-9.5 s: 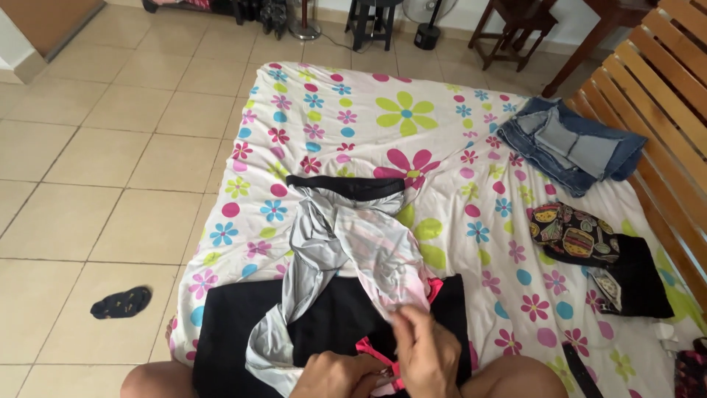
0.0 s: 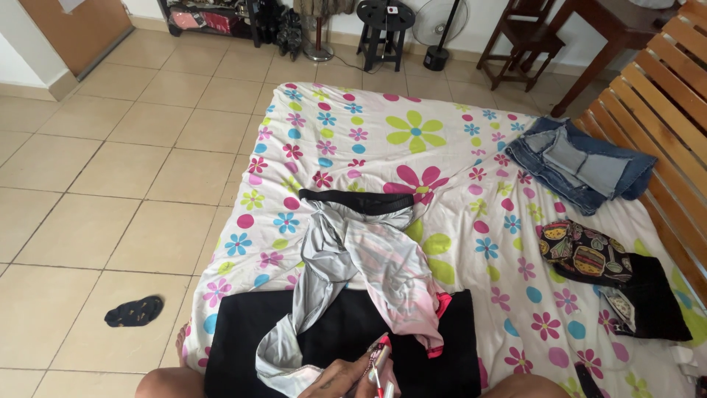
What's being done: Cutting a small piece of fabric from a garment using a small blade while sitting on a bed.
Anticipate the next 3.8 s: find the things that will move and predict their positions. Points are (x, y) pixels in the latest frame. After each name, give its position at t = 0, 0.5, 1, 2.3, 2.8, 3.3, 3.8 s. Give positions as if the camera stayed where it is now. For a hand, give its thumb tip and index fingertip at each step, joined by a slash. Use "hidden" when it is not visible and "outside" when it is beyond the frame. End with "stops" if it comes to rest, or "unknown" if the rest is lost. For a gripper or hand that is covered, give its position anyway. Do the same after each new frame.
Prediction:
small red-handled seam ripper: hidden hidden (434, 332) (376, 308) (368, 307) (431, 312) (381, 370)
left hand: (366, 370)/(379, 344) (374, 367)/(385, 349) (379, 365)/(384, 353) unknown

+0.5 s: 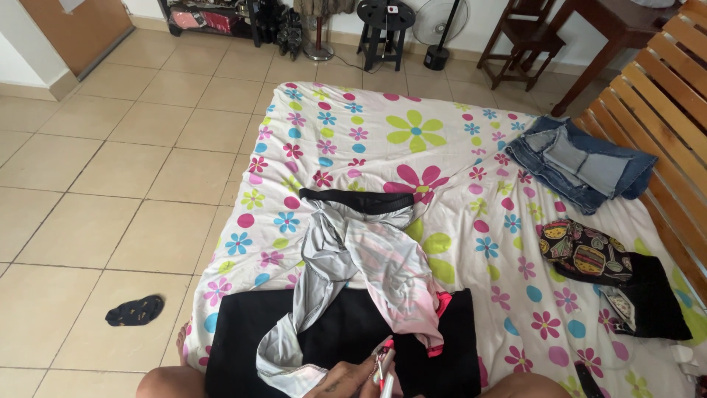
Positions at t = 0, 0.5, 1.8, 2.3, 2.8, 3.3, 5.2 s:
small red-handled seam ripper: hidden (435, 331) (377, 307) (369, 305) (432, 310) (382, 368) hidden

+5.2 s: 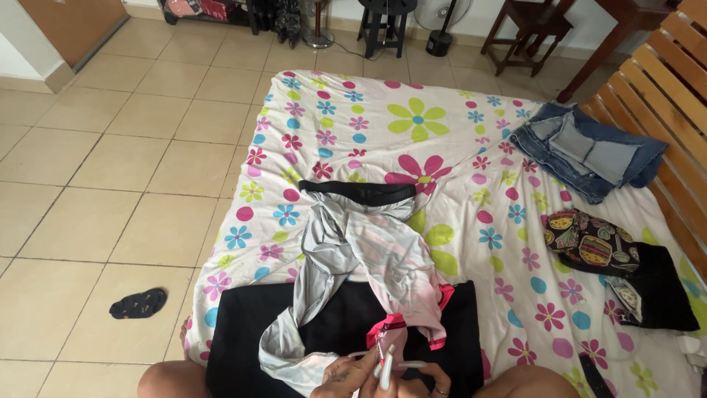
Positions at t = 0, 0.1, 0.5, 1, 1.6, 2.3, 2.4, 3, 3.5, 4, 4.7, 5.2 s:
small red-handled seam ripper: hidden (383, 357) (402, 347) (455, 353) (414, 300) (421, 371) (419, 378) (412, 392) (411, 391) (411, 387) (439, 347) (405, 320)
left hand: (390, 364)/(387, 332) (390, 364)/(389, 335) (394, 357)/(386, 336) (377, 364)/(388, 347) (370, 374)/(383, 363) (368, 387)/(391, 380) (365, 391)/(388, 387) (368, 395)/(396, 391) (370, 392)/(396, 390) (374, 393)/(390, 390) (374, 374)/(383, 369) (380, 380)/(370, 353)

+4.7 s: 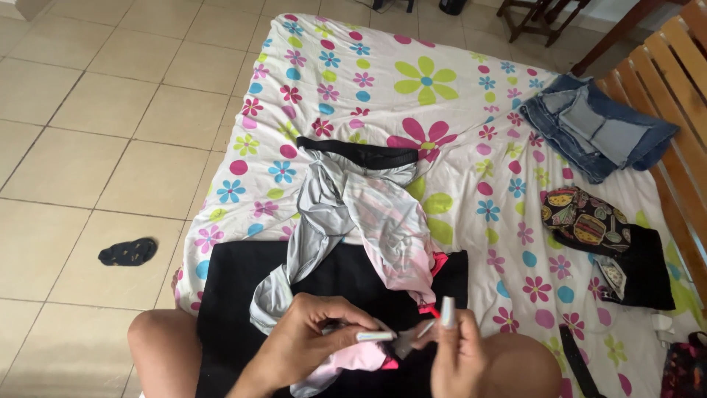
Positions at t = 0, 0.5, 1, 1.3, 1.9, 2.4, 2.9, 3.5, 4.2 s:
small red-handled seam ripper: (434, 312) (403, 283) (412, 320) (417, 341) (404, 348) stops
left hand: (371, 333)/(380, 329) (375, 339)/(366, 313) (379, 351)/(385, 340) (368, 345)/(381, 340) (368, 347)/(378, 346) (376, 352)/(379, 350) (376, 359)/(383, 357) stops
right hand: (447, 318)/(435, 330) (413, 298)/(412, 296) (422, 330)/(421, 323) (434, 336)/(427, 346) (422, 349)/(419, 359) stops

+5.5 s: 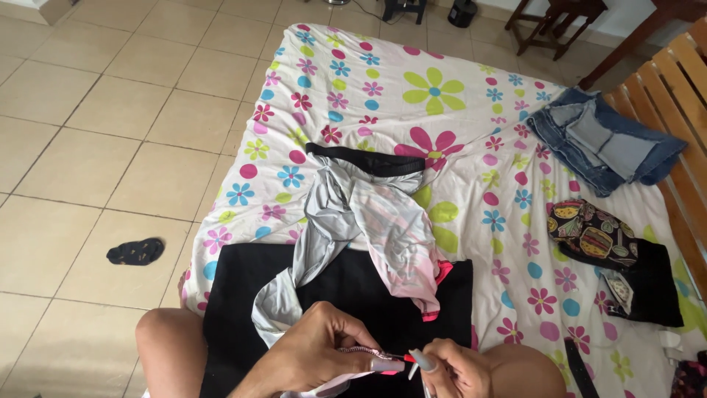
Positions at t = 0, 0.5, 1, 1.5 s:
small red-handled seam ripper: (408, 358) (406, 357) (399, 359) (391, 356)
right hand: (424, 354)/(423, 371) (423, 355)/(420, 370) (414, 357)/(411, 365) (400, 336)/(406, 375)

